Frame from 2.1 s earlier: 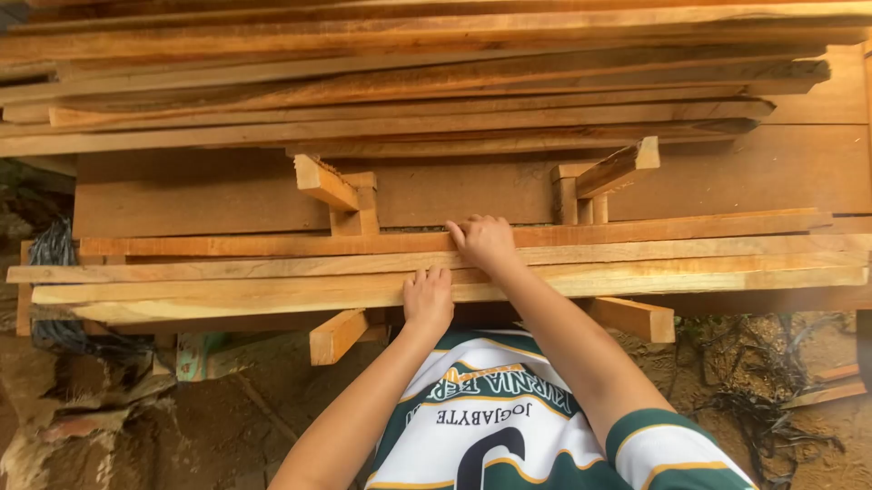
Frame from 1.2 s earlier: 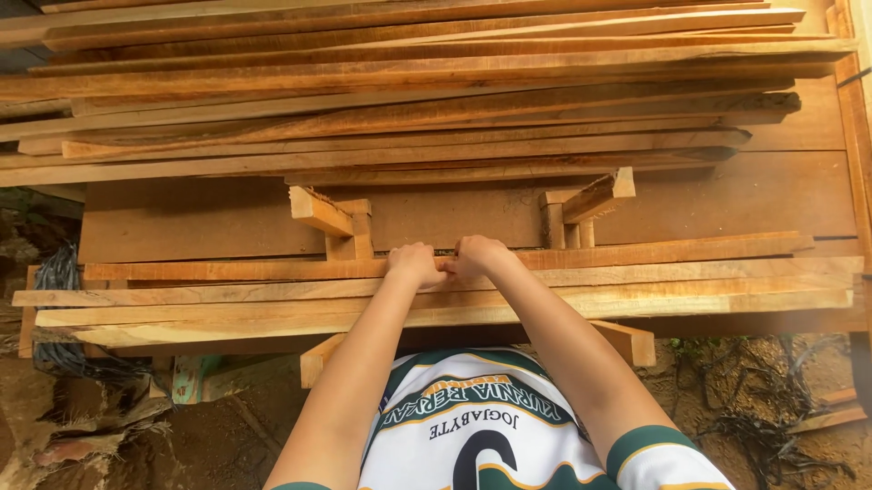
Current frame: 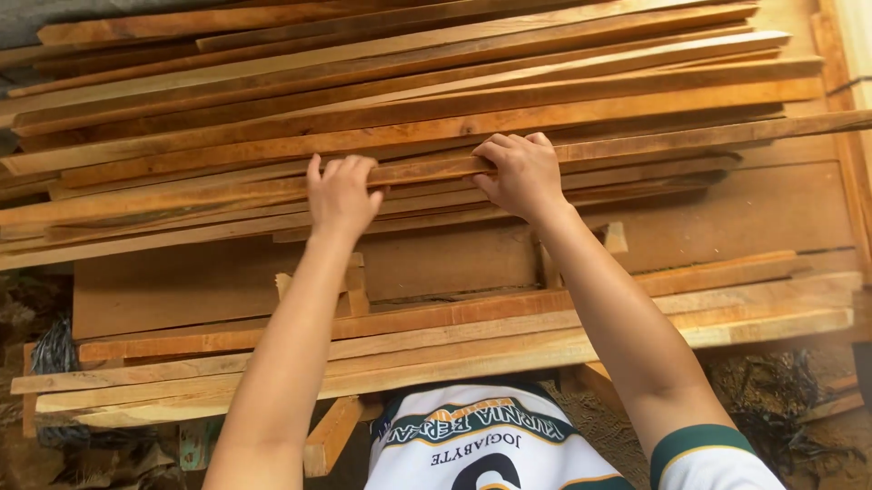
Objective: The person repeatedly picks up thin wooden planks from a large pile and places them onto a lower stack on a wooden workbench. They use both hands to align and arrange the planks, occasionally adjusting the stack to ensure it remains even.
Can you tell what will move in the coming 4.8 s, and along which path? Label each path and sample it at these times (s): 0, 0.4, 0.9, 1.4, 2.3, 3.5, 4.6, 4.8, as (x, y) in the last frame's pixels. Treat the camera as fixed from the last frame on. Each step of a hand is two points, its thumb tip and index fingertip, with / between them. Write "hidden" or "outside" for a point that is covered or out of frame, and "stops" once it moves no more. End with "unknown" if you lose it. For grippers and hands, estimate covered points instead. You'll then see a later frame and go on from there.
long orange-brown wooden plank: (436, 167) (451, 271) (448, 345) (444, 352) (442, 352) (436, 348) (435, 350) (443, 352)
left hand: (379, 195)/(373, 163) (409, 297)/(397, 279) (415, 364)/(410, 347) (410, 352)/(409, 351) (420, 368)/(407, 348) (431, 380)/(418, 350) (426, 378)/(411, 338) (429, 380)/(416, 349)
right hand: (478, 177)/(480, 154) (520, 284)/(521, 267) (498, 356)/(497, 339) (488, 358)/(491, 346) (483, 361)/(489, 345) (477, 368)/(481, 344) (463, 367)/(470, 342) (461, 367)/(469, 346)

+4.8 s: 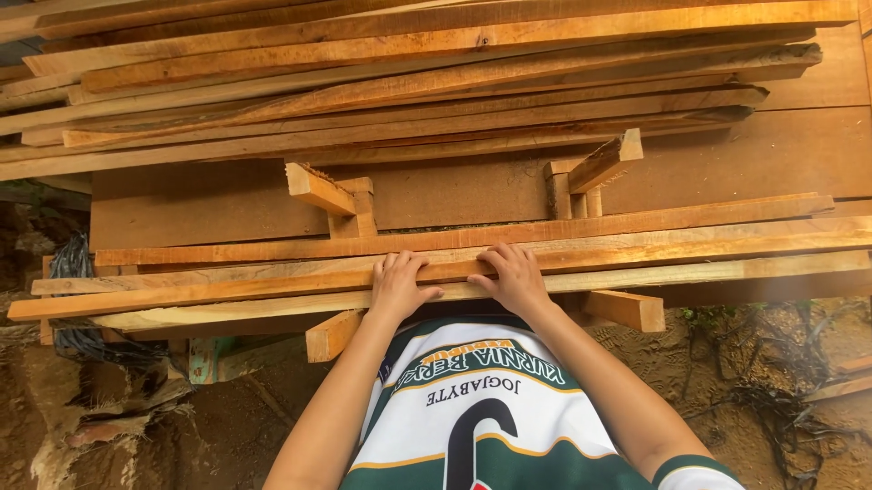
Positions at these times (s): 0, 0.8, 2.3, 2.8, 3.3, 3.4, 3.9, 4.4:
left hand: (437, 292)/(426, 264) (441, 309)/(427, 266) (452, 299)/(445, 255) (452, 299)/(447, 255) (451, 298)/(446, 252) (451, 297)/(445, 252) (455, 293)/(441, 256) (455, 295)/(440, 264)
right hand: (470, 278)/(479, 259) (468, 290)/(478, 262) (455, 234)/(475, 219) (436, 219)/(473, 229) (436, 215)/(469, 228) (437, 214)/(467, 225) (454, 241)/(462, 222) (450, 246)/(457, 220)

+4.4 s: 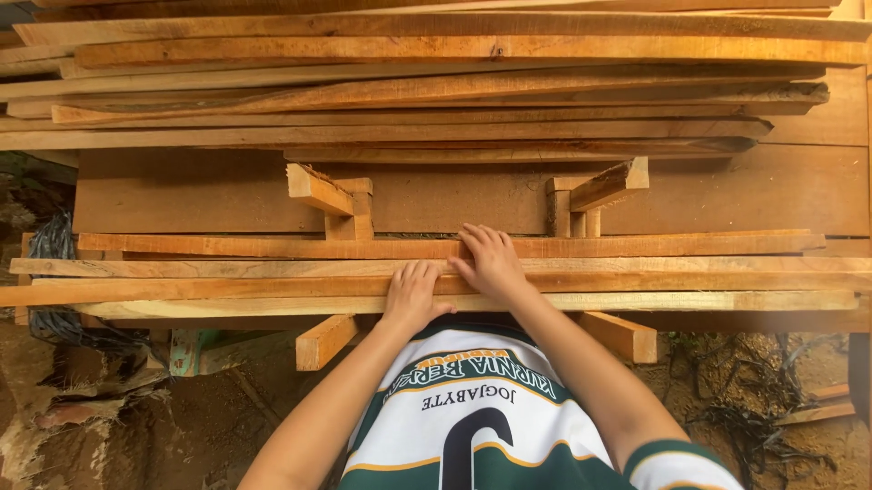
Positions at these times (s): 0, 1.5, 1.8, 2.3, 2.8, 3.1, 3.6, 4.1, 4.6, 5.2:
long orange-brown wooden plank: (447, 286) (454, 263) (449, 248) (446, 248) (447, 250) (452, 267) (451, 302) stops
left hand: (452, 309)/(439, 277) (428, 280)/(431, 252) (432, 264)/(431, 238) (425, 261)/(425, 239) (427, 266)/(427, 241) (433, 278)/(431, 256) (442, 304)/(430, 300) (436, 316)/(436, 288) (431, 316)/(431, 291) (433, 318)/(430, 295)
right hand: (450, 261)/(458, 234) (472, 282)/(472, 262) (465, 264)/(464, 237) (470, 262)/(471, 241) (469, 266)/(470, 244) (474, 278)/(477, 262) (465, 312)/(475, 291) (471, 319)/(470, 294) (475, 315)/(480, 291) (483, 318)/(480, 293)

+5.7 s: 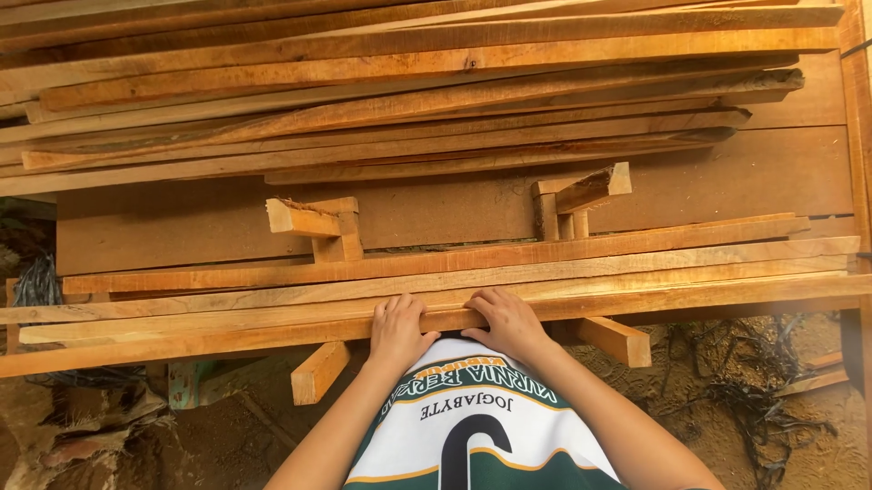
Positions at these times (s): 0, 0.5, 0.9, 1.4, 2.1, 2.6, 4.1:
wide pale wooden plank: (429, 24) (429, 24) (429, 24) (416, 20) (415, 35) (429, 115) (439, 284)
left hand: (433, 336)/(423, 316) (433, 139)/(420, 123) (354, 50)/(331, 21) (342, 38)/(325, 15) (337, 43)/(321, 18) (414, 136)/(399, 98) (421, 299)/(413, 283)
right hand: (467, 334)/(470, 308) (437, 119)/(456, 86) (453, 71)/(465, 10) (459, 25)/outside (463, 25)/outside (461, 123)/(482, 94) (469, 299)/(481, 285)

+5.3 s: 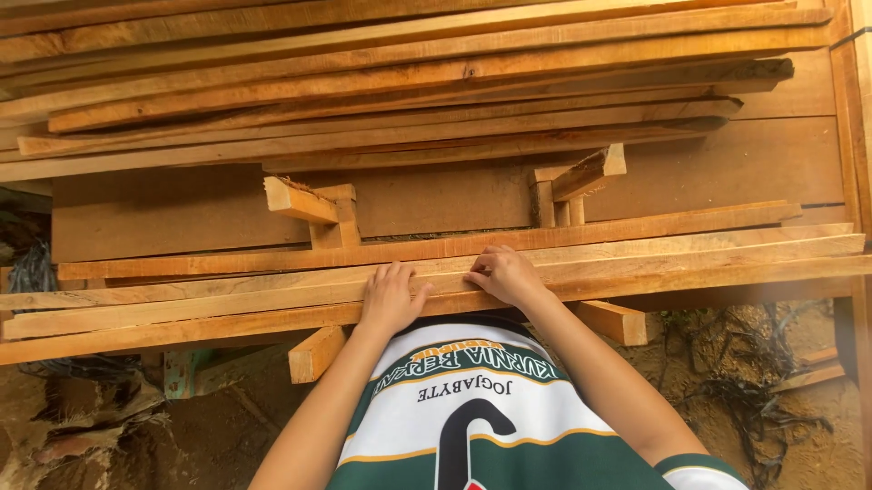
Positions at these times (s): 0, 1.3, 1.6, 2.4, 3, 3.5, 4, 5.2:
left hand: (422, 287)/(412, 275) (431, 279)/(414, 282) (430, 290)/(420, 271) (428, 289)/(419, 279) (431, 285)/(424, 268) (448, 305)/(423, 277) (434, 311)/(425, 272) (416, 92)/(410, 87)
right hand: (471, 278)/(477, 275) (453, 279)/(475, 281) (454, 284)/(465, 268) (453, 286)/(462, 274) (450, 286)/(456, 266) (452, 279)/(454, 276) (440, 243)/(461, 234) (463, 67)/(479, 40)

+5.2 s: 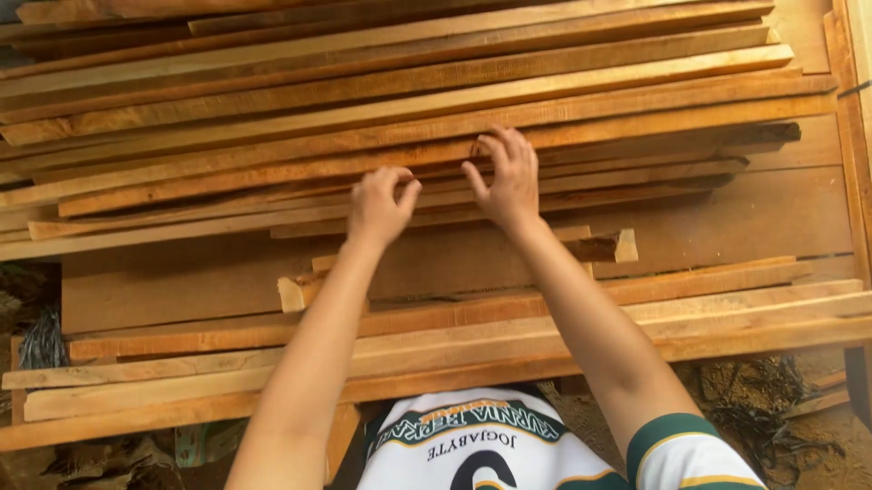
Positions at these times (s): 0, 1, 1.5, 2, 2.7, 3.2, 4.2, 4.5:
thin pale yellow wooden plank: (416, 108) (408, 42) (464, 223) (463, 352) (451, 341) (454, 333) (454, 340) (456, 343)
left hand: (417, 184)/(411, 177) (342, 66)/(340, 32) (440, 253)/(407, 247) (467, 388)/(450, 375) (454, 356)/(434, 317) (445, 322)/(434, 324) (440, 335)/(431, 321) (440, 335)/(431, 321)
right hand: (464, 162)/(479, 137) (448, 56)/outside (521, 230)/(536, 193) (470, 368)/(485, 335) (462, 353)/(472, 329) (462, 349)/(473, 326) (464, 355)/(473, 330) (466, 356)/(476, 331)

